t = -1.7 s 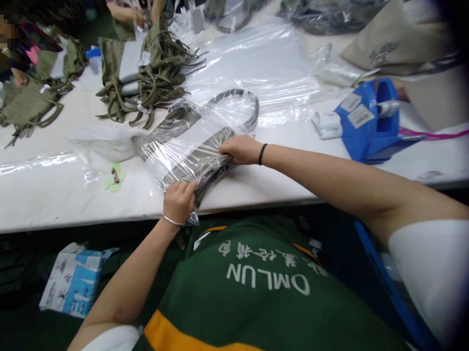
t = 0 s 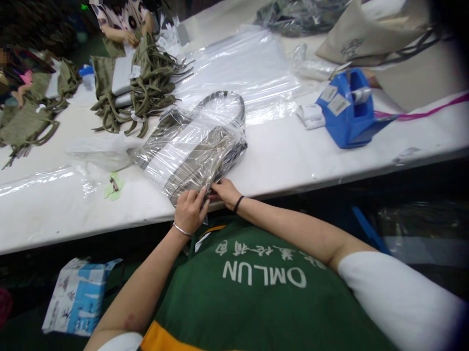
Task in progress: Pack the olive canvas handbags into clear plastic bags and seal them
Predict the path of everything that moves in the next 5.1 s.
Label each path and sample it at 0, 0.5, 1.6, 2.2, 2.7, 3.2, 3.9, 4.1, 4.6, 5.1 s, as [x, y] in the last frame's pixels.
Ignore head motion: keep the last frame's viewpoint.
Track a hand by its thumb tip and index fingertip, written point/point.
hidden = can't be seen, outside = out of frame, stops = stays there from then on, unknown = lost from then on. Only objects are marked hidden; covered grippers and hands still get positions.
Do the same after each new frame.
olive handbag in clear plastic bag: [191, 153] [189, 151] [194, 154] [197, 144] [197, 147] [194, 150] [197, 153] [197, 149] [195, 149] [206, 144]
left hand: [206, 202]/[207, 187] [207, 203]/[210, 191] [219, 212]/[219, 195] [216, 188]/[216, 173] [227, 199]/[239, 193] [225, 199]/[242, 193] [228, 200]/[238, 194] [228, 200]/[238, 194] [226, 197]/[237, 189] [234, 177]/[250, 165]
right hand: [204, 184]/[208, 184] [217, 166]/[220, 164] [219, 193]/[221, 188] [223, 163]/[226, 164] [236, 184]/[240, 180] [400, 101]/[383, 111] [358, 147]/[360, 150] [256, 180]/[261, 184] [243, 185]/[244, 180] [259, 173]/[262, 171]

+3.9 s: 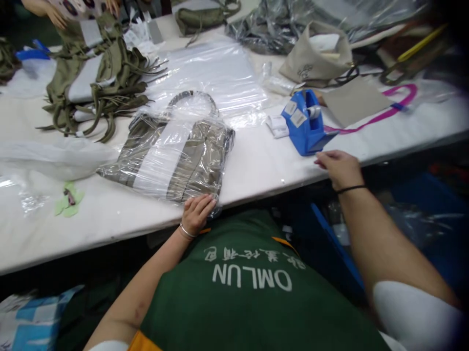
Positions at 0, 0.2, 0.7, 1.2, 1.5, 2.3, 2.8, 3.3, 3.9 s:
olive handbag in clear plastic bag: [172, 158] [172, 154] [170, 155] [181, 151] [189, 153] [183, 144] [179, 149] [190, 158] [197, 158]
left hand: [207, 206]/[217, 199] [207, 206]/[217, 199] [204, 204]/[215, 196] [212, 186]/[226, 172] [219, 187]/[235, 175] [212, 171]/[231, 154] [213, 174]/[232, 157] [245, 212]/[253, 199] [222, 176]/[218, 162]
right hand: [314, 153]/[315, 155] [233, 185]/[238, 189] [220, 191]/[221, 186] [235, 180]/[238, 177] [240, 180]/[236, 180] [238, 155]/[230, 151] [227, 157]/[220, 148] [249, 181]/[247, 190] [229, 145]/[234, 127]

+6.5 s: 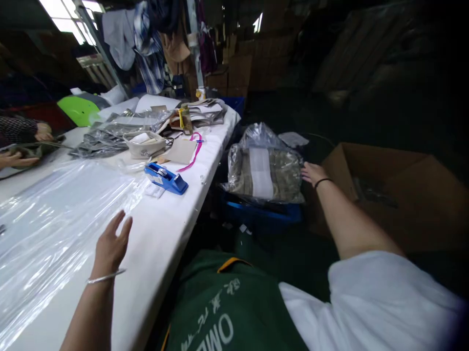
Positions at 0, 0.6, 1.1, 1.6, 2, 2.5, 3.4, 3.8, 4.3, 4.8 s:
olive handbag with white paper band: outside outside outside outside outside [48, 320] [53, 341] [88, 319] [83, 323] [74, 337]
left hand: [130, 222]/[123, 215] outside outside unknown

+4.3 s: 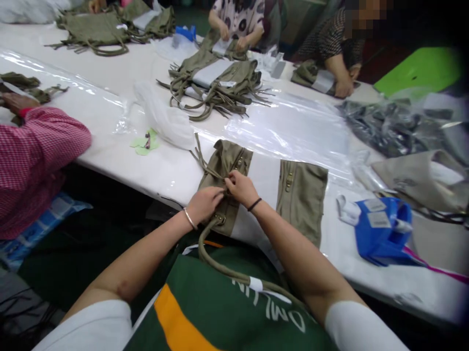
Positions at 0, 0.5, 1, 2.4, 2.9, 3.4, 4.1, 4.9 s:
olive handbag with white paper band: [262, 198] [260, 198] [259, 196] [254, 207] [253, 203] [253, 204] [247, 203] [256, 200]
left hand: [218, 193]/[219, 191] [214, 195]/[213, 196] [197, 188]/[194, 188] [227, 158]/[227, 146] [228, 161]/[232, 153] [224, 165]/[228, 162] [208, 187]/[204, 186] [200, 197]/[196, 199]
right hand: [225, 179]/[227, 179] [239, 172]/[242, 173] [222, 187]/[228, 173] [226, 149]/[228, 148] [218, 146]/[221, 150] [217, 139]/[223, 150] [220, 138]/[226, 145] [219, 137]/[225, 146]

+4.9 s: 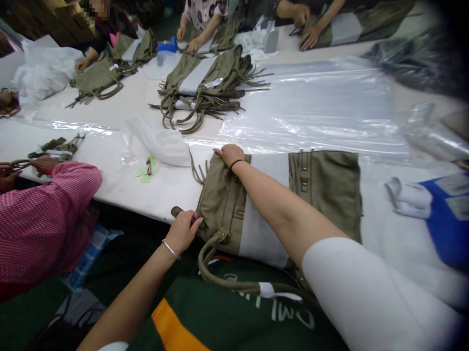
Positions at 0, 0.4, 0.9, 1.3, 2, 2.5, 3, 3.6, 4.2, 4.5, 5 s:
olive handbag with white paper band: [270, 207] [269, 202] [260, 205] [262, 207] [264, 205] [262, 206] [282, 222] [268, 217] [266, 216] [270, 215] [264, 214]
left hand: [202, 218]/[199, 221] [214, 208]/[216, 196] [227, 160]/[223, 147] [231, 164]/[226, 151] [231, 164]/[224, 151] [232, 164]/[224, 151] [368, 160]/[357, 141] [355, 151]/[345, 149] [350, 151]/[340, 147] [349, 150]/[336, 147] [341, 162]/[329, 156]
right hand: [213, 147]/[223, 152] [214, 148]/[222, 148] [218, 148]/[222, 147] [310, 146]/[315, 143] [407, 167]/[372, 169] [352, 183]/[343, 178] [380, 182]/[348, 169] [351, 180]/[342, 172] [341, 176]/[343, 174] [339, 172]/[336, 158] [322, 178]/[323, 168]

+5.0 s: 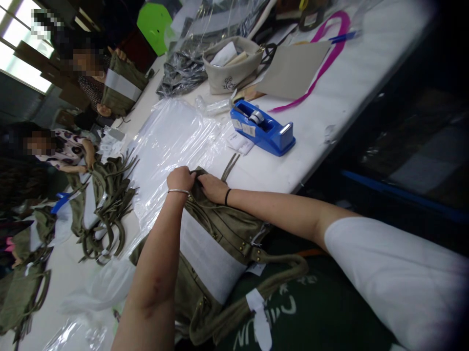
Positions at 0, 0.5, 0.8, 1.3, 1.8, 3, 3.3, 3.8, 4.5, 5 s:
olive handbag with white paper band: [202, 251] [202, 250] [200, 250] [203, 250] [202, 246] [199, 248] [202, 248] [205, 245] [210, 238] [210, 238]
left hand: [194, 174]/[189, 175] [191, 178]/[188, 167] [189, 177]/[188, 171] [198, 173]/[195, 177] [201, 169]/[195, 177] [202, 170]/[195, 177] [201, 171]/[197, 176] [194, 175]/[195, 176] [171, 197]/[171, 189] [151, 237]/[155, 238]
right hand: [201, 188]/[197, 182] [199, 183]/[196, 172] [199, 183]/[191, 177] [206, 189]/[209, 194] [221, 195]/[215, 176] [255, 211]/[262, 212] [205, 191]/[199, 186] [194, 173]/[196, 170] [194, 172]/[192, 169] [199, 176]/[195, 176]

